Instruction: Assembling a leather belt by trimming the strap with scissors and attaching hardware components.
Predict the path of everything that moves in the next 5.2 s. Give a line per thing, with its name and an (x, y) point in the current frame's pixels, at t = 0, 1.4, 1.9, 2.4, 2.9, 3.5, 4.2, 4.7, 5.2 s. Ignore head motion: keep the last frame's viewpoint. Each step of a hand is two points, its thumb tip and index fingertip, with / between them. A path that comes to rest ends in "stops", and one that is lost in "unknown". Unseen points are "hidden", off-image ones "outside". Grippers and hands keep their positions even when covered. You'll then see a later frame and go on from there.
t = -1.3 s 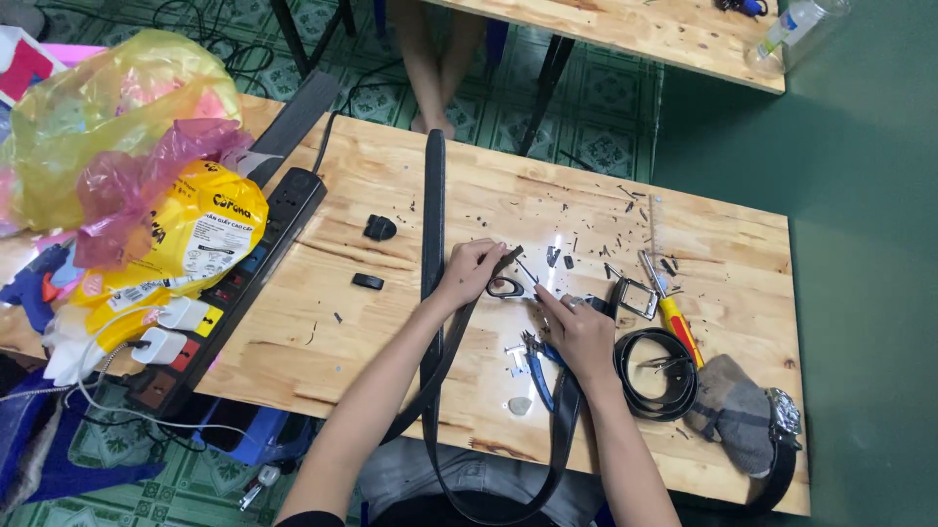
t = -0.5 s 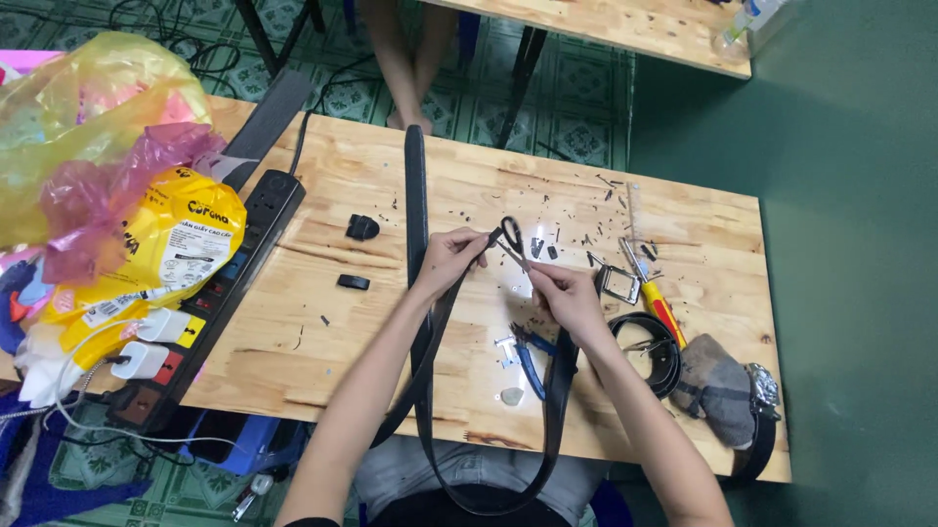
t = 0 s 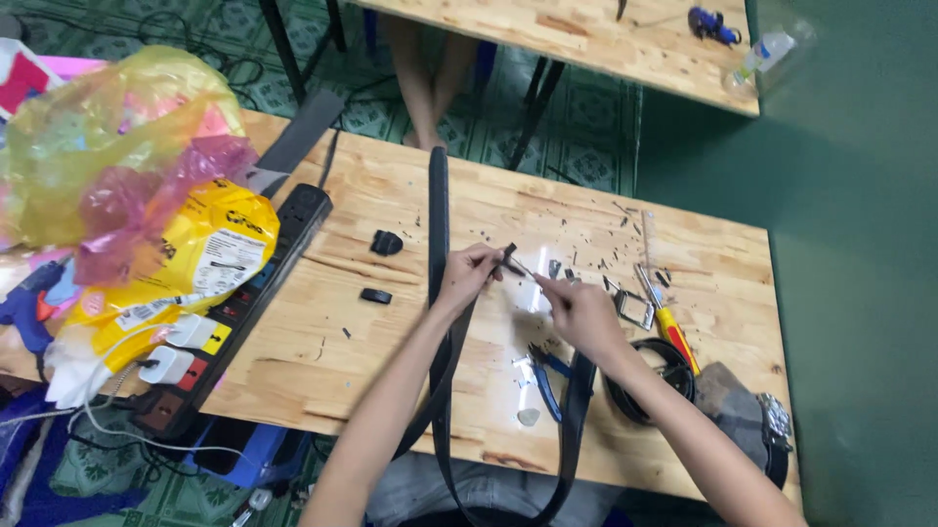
black-handled scissors: (533, 278) (540, 280) (549, 281) (552, 284) (547, 292) (552, 290) (549, 288) (543, 285) (550, 279)
right hand: (553, 294)/(538, 281) (559, 292)/(541, 284) (558, 292)/(548, 278) (563, 292)/(550, 279) (569, 299)/(547, 289) (575, 295)/(554, 287) (574, 297)/(551, 287) (555, 293)/(542, 283) (557, 290)/(545, 280)

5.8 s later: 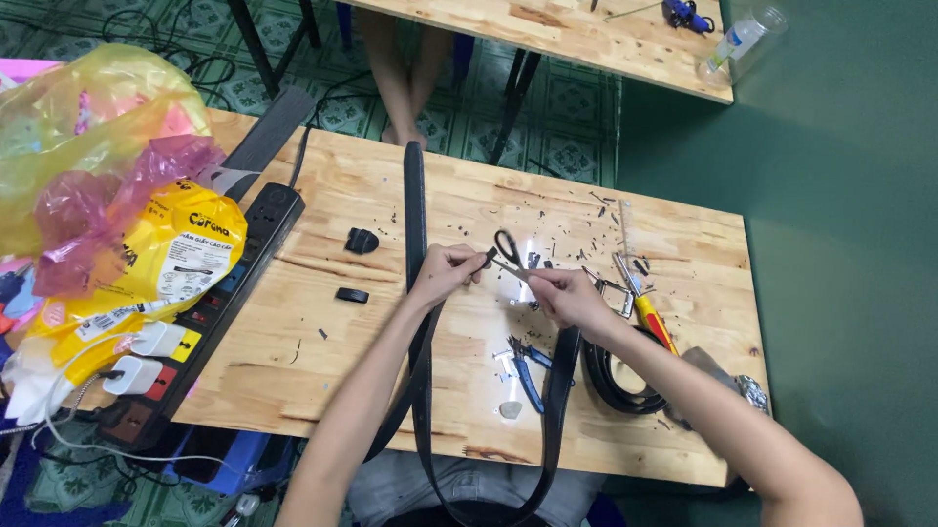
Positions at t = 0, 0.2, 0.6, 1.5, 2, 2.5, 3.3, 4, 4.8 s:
black-handled scissors: (522, 274) (522, 280) (519, 269) (535, 291) (523, 277) (534, 291) (532, 280) stops
left hand: (485, 260)/(491, 262) (487, 263)/(491, 263) (483, 258)/(489, 260) (497, 268)/(502, 274) (493, 261)/(501, 263) (496, 275)/(500, 289) (496, 267)/(503, 276) stops
right hand: (531, 281)/(521, 272) (542, 282)/(521, 278) (533, 285)/(522, 272) (557, 296)/(539, 289) (534, 291)/(526, 280) (554, 291)/(544, 290) (540, 286)/(530, 279) (546, 291)/(532, 283) (561, 287)/(540, 282)

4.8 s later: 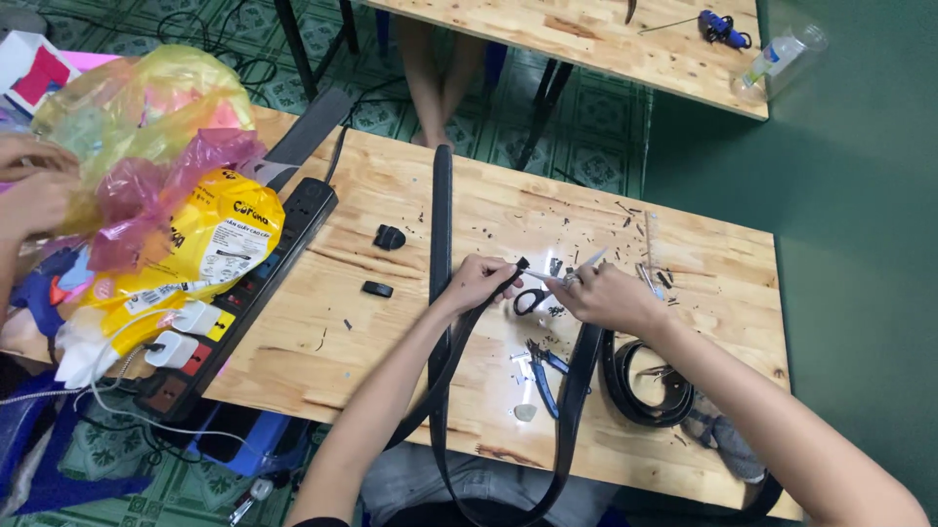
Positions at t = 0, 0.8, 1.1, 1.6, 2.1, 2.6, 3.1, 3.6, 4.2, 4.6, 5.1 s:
black-handled scissors: (557, 285) (558, 290) (573, 291) (600, 275) (553, 297) (578, 292) (560, 297) (559, 296) (565, 293) (574, 292) (574, 297)
red and yellow screwdriver: (665, 316) (665, 316) (665, 316) (681, 332) stops
left hand: (515, 268)/(521, 282) (524, 272)/(525, 259) (522, 266)/(521, 261) (527, 272)/(524, 272) (520, 276)/(525, 276) (519, 265)/(521, 264) (516, 255)/(526, 262) (532, 285)/(532, 254) (514, 264)/(526, 255) (526, 269)/(530, 259) (532, 284)/(537, 260)
right hand: (581, 291)/(560, 286) (564, 303)/(561, 291) (576, 304)/(577, 293) (606, 282)/(608, 272) (552, 306)/(556, 289) (579, 299)/(568, 292) (559, 303)/(551, 301) (559, 302)/(551, 300) (564, 301)/(558, 292) (570, 297)/(567, 301) (572, 295)/(566, 309)

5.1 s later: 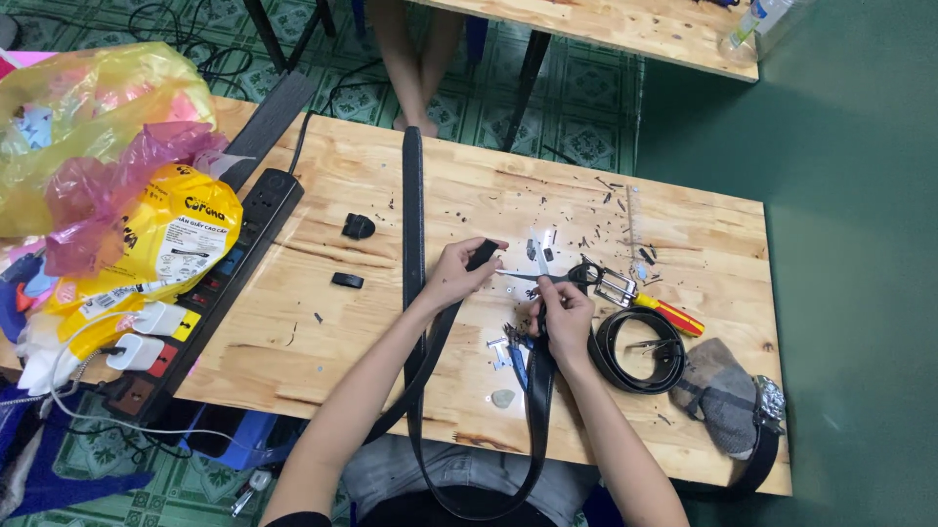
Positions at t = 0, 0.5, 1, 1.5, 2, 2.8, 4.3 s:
black-handled scissors: (545, 280) (531, 282) (529, 284) (513, 281) (512, 280) (513, 265) (536, 269)
left hand: (502, 269)/(507, 244) (514, 293)/(514, 240) (511, 277)/(509, 250) (501, 258)/(495, 240) (499, 258)/(493, 242) (494, 255)/(489, 238) (490, 243)/(491, 241)
right hand: (543, 278)/(537, 293) (531, 282)/(526, 299) (519, 289)/(516, 309) (509, 313)/(507, 315) (506, 329)/(516, 327) (513, 305)/(526, 279) (538, 291)/(550, 290)

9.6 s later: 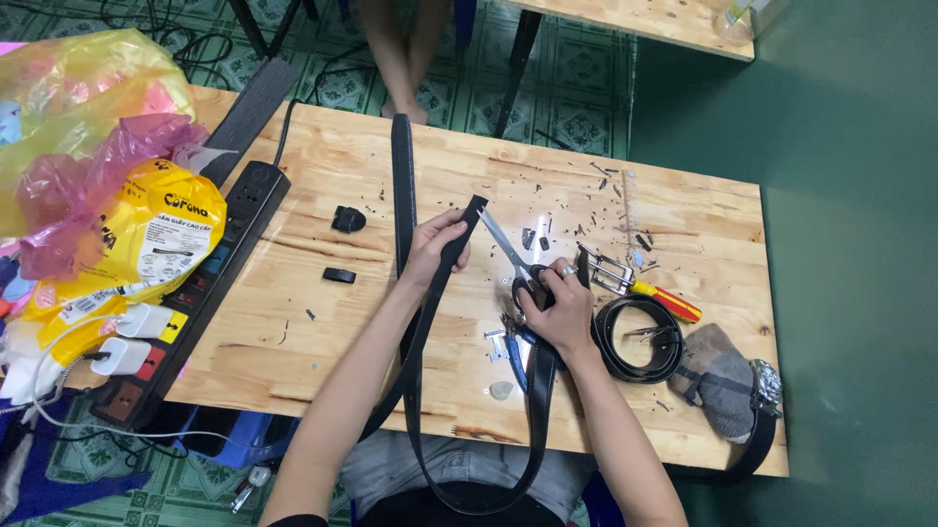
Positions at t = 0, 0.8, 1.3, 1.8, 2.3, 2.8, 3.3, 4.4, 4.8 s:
right hand: (520, 288)/(540, 288) (522, 292)/(539, 292) (524, 287)/(540, 288) (522, 288)/(539, 289) (522, 288)/(538, 289) (526, 287)/(544, 287) (521, 291)/(544, 283) (526, 294)/(543, 287) (523, 295)/(552, 271)

